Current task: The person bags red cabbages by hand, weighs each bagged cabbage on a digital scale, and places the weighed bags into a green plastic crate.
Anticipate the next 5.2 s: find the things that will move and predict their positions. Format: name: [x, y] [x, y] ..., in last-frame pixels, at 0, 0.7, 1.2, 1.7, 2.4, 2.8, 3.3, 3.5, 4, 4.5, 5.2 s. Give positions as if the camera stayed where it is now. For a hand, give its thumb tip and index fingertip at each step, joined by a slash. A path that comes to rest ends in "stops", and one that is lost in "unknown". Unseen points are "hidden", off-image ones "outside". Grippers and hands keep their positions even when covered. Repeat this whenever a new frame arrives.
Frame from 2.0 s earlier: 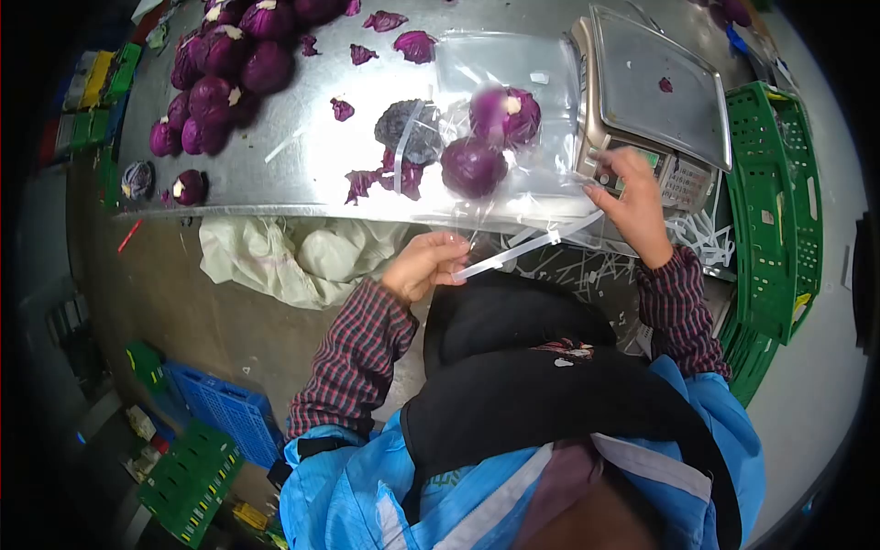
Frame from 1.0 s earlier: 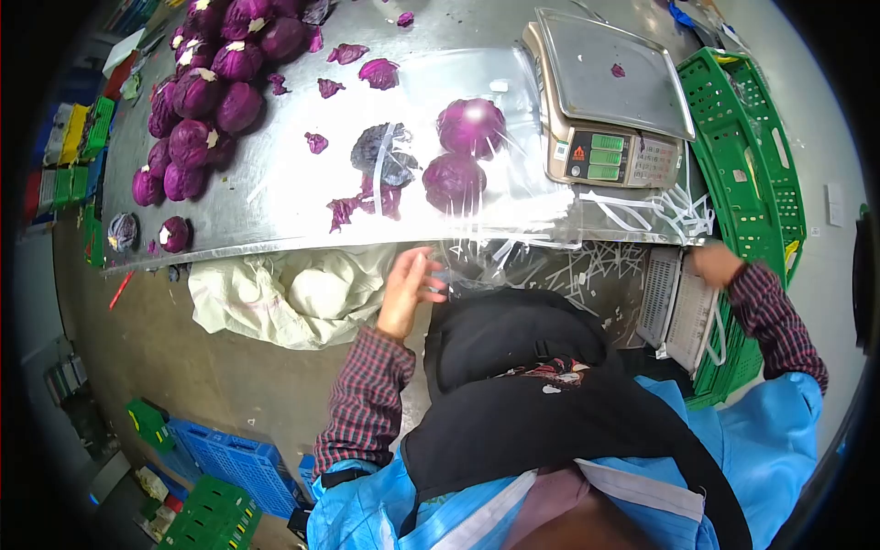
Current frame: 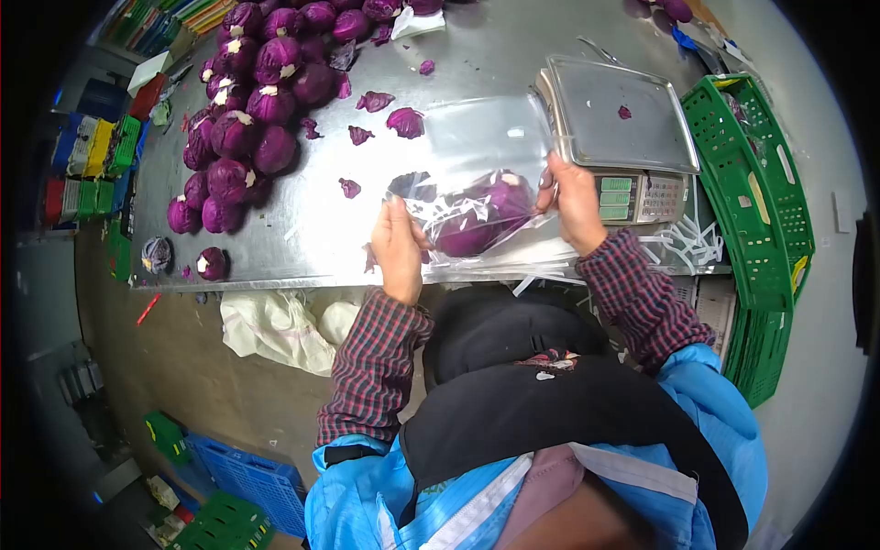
clear bag holding two red cabbages: [480, 217] [481, 216] [501, 193] [768, 173] [762, 223] [774, 211] hidden hidden hidden hidden hidden
clear plastic bag: hidden hidden hidden hidden hidden hidden [530, 194] [499, 173] [423, 197] [324, 218] [344, 132]
left hand: [396, 201]/[412, 218] [474, 254]/[467, 200] [463, 154]/[485, 167] [783, 146]/[769, 137] [685, 196]/[681, 190] [519, 226]/[513, 218] [505, 199]/[499, 199] [480, 182]/[478, 185] [391, 207]/[396, 212] [291, 233]/[297, 238] [280, 143]/[283, 150]
right hand: [552, 157]/[540, 183] [502, 192]/[504, 166] [582, 206]/[545, 160] [814, 207]/[801, 178] [790, 230]/[794, 225] [780, 178]/[779, 165] [556, 239]/[540, 231] [506, 226]/[494, 217] [472, 196]/[445, 199] [242, 151]/[200, 146] [512, 51]/[541, 26]

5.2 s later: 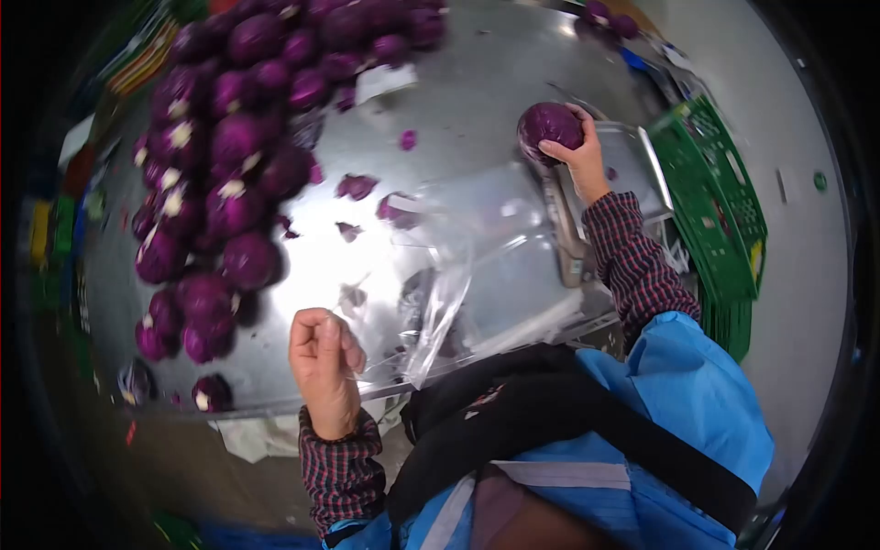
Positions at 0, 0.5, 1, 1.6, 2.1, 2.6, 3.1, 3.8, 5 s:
clear plastic bag: [413, 296] [555, 232] [565, 261] [598, 217] [615, 206] [582, 284] [579, 333] [599, 333] [505, 286]
red cabbage: [549, 132] [606, 151] [606, 151] [606, 151] [596, 185] [522, 291] [522, 291] [522, 291] [492, 283]
left hand: [330, 320]/[333, 324] [519, 223]/[502, 208] [547, 255]/[554, 253] [591, 154]/[587, 165] [588, 147]/[588, 148] [550, 319]/[588, 282] [583, 356]/[582, 353] [589, 360]/[585, 366] [464, 332]/[466, 332]
right hand: [539, 147]/[558, 109] [661, 164]/[668, 145] [583, 291]/[575, 280] [640, 170]/[630, 175] [648, 154]/[636, 155] [628, 306]/[624, 298] [614, 352]/[609, 335] [732, 319]/[729, 304] [562, 231]/[563, 240]

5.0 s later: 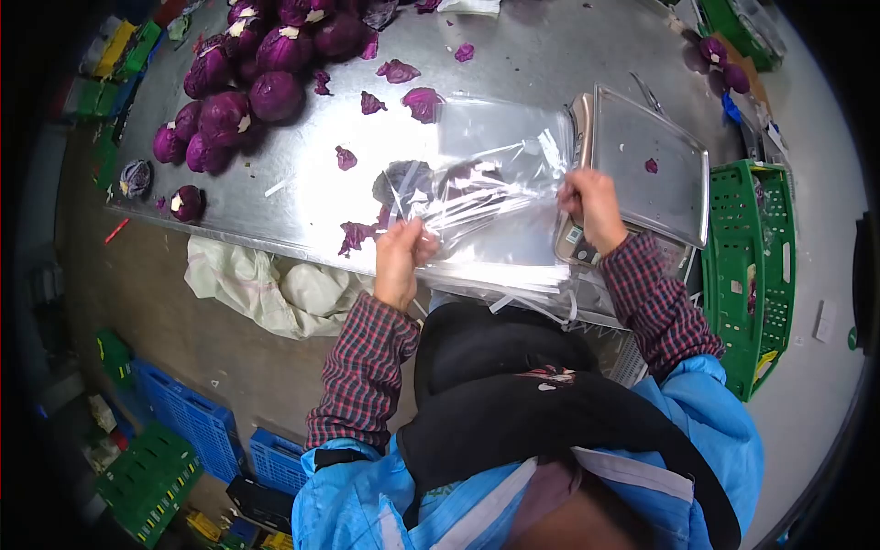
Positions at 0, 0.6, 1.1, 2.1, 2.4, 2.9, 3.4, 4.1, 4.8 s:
clear plastic bag: [481, 199] [497, 212] [585, 161] [667, 183] [667, 183] [733, 226] [740, 247] hidden hidden
red cabbage: [470, 190] [494, 209] [582, 178] [663, 193] [663, 193] [742, 228] [735, 253] hidden hidden
clear plastic bag: hidden hidden hidden hidden hidden hidden hidden [514, 223] [340, 98]
left hand: [417, 222]/[421, 226] [500, 228]/[492, 182] [564, 128]/[598, 156] [642, 152]/[610, 128] [654, 164]/[623, 133] [761, 222]/[735, 207] [708, 252]/[703, 245] [495, 217]/[491, 214] [302, 101]/[312, 95]
right hand: [567, 174]/[565, 184] [495, 207]/[502, 180] [632, 164]/[625, 135] [767, 275]/[768, 264] [738, 220]/[760, 193] [765, 234]/[746, 193] [745, 253]/[737, 246] [631, 242]/[624, 212] [358, 20]/[354, 26]

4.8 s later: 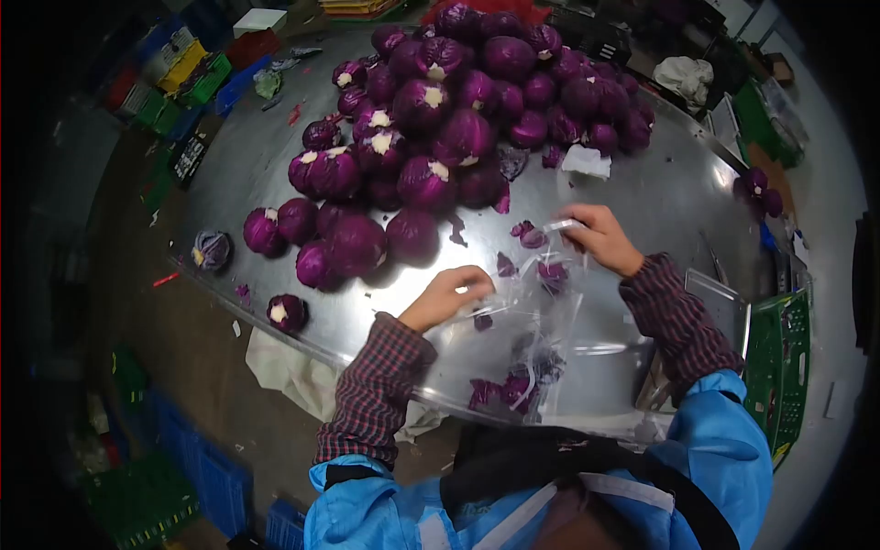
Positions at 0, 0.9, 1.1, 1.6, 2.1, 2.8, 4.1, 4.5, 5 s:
clear plastic bag: [533, 302] [547, 275] [610, 330] [653, 387] [662, 411] [652, 409] [647, 387] [620, 376] [605, 389]
red cabbage: [465, 137] [551, 269] [588, 333] [623, 368] [623, 368] [623, 368] [623, 368] [618, 366] [601, 385]
left hand: [489, 288]/[493, 280] [513, 223]/[516, 229] [568, 307]/[568, 307] [622, 414]/[642, 398] [654, 429]/[654, 427] [646, 414]/[640, 415] [636, 427]/[633, 417] [612, 396]/[607, 388] [566, 405]/[556, 402]
right hand: [561, 227]/[552, 228] [597, 208]/[590, 217] [678, 330]/[670, 327] [678, 415]/[675, 406] [664, 444]/[668, 427] [646, 436]/[661, 422] [686, 466]/[686, 460] [632, 347]/[617, 329] [661, 370]/[657, 380]

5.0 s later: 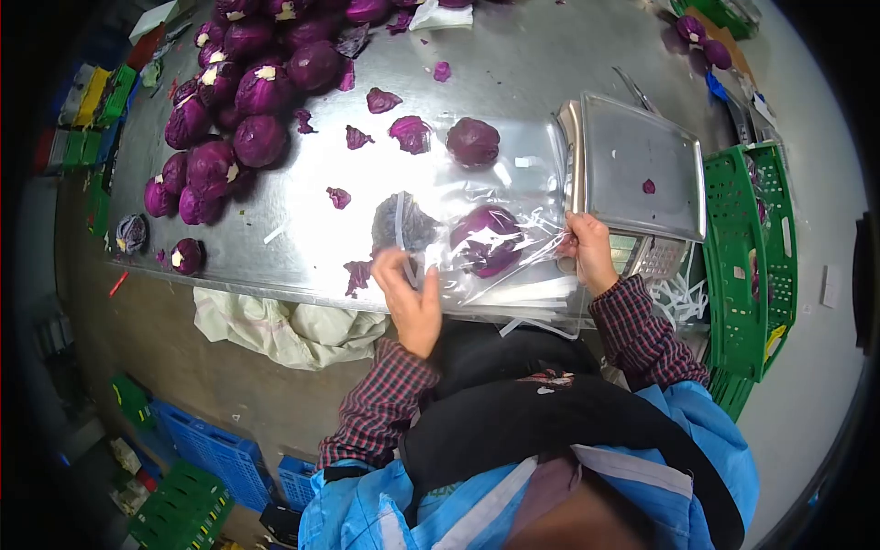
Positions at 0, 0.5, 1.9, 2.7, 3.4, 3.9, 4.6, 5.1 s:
clear plastic bag: [492, 245] [490, 249] [679, 187] [768, 238] [762, 249] [757, 238] hidden hidden
red cabbage: [485, 241] [479, 247] [675, 194] [768, 246] [761, 253] [757, 242] hidden hidden
small red cabbage: [473, 142] [473, 142] [473, 142] [473, 142] [473, 142] [473, 142] [473, 142] [453, 113]
clear plastic bag: hidden hidden hidden hidden hidden hidden [500, 234] [462, 203]
left hand: [435, 270]/[424, 268] [490, 242]/[475, 202] [652, 151]/[617, 135] [790, 252]/[780, 229] [701, 233]/[694, 218] [604, 238]/[596, 236] [469, 262]/[467, 262] [410, 230]/[414, 215]
right hand: [568, 212]/[567, 227] [500, 228]/[490, 224] [745, 226]/[746, 203] [787, 239]/[771, 224] [741, 271]/[748, 249] [758, 235]/[766, 225] [545, 178]/[538, 131] [437, 113]/[432, 87]

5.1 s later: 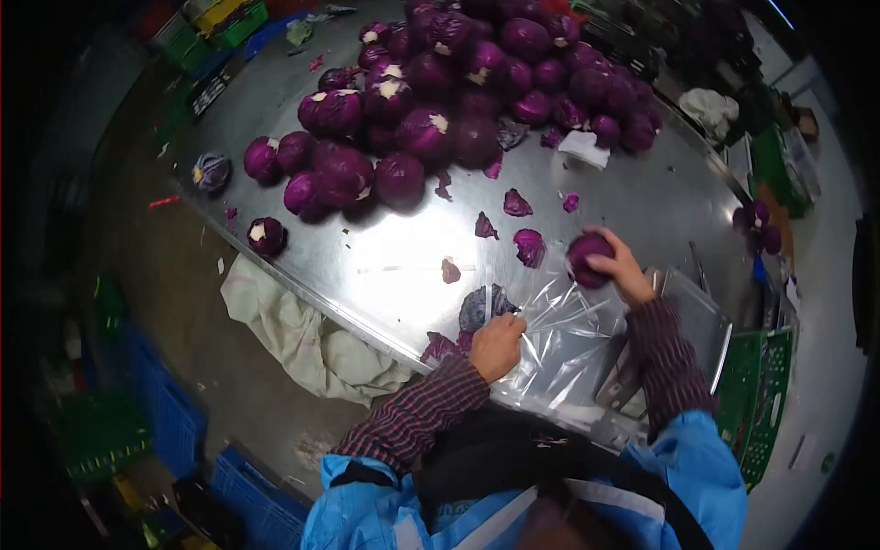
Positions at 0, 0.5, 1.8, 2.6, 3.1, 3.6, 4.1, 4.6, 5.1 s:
small red cabbage: [590, 260] [561, 352] hidden [491, 323] stops
clear plastic bag: [564, 330] [576, 293] [549, 303] [566, 308] [562, 303] [598, 348] [577, 398] [580, 419] [578, 418]
red cabbage: hidden hidden [541, 180] [567, 281] [566, 305] [579, 372] stops
white adhesive backing strip: hidden hidden hidden hidden hidden [606, 335] [584, 410] [602, 472] [639, 448]
left hand: [514, 334]/[522, 323] [571, 311]/[576, 304] [510, 319]/[514, 270] [547, 355]/[588, 304] [529, 325]/[558, 283] [606, 306]/[620, 307] [561, 432]/[557, 401] [561, 435]/[563, 448] [570, 460]/[573, 464]
right hand: [589, 262]/[585, 232] [568, 358]/[563, 319] [577, 162]/[530, 129] [581, 275]/[604, 266] [573, 332]/[594, 293] [631, 359]/[633, 351] [621, 407]/[625, 403] [603, 461]/[604, 454] [577, 496]/[580, 491]

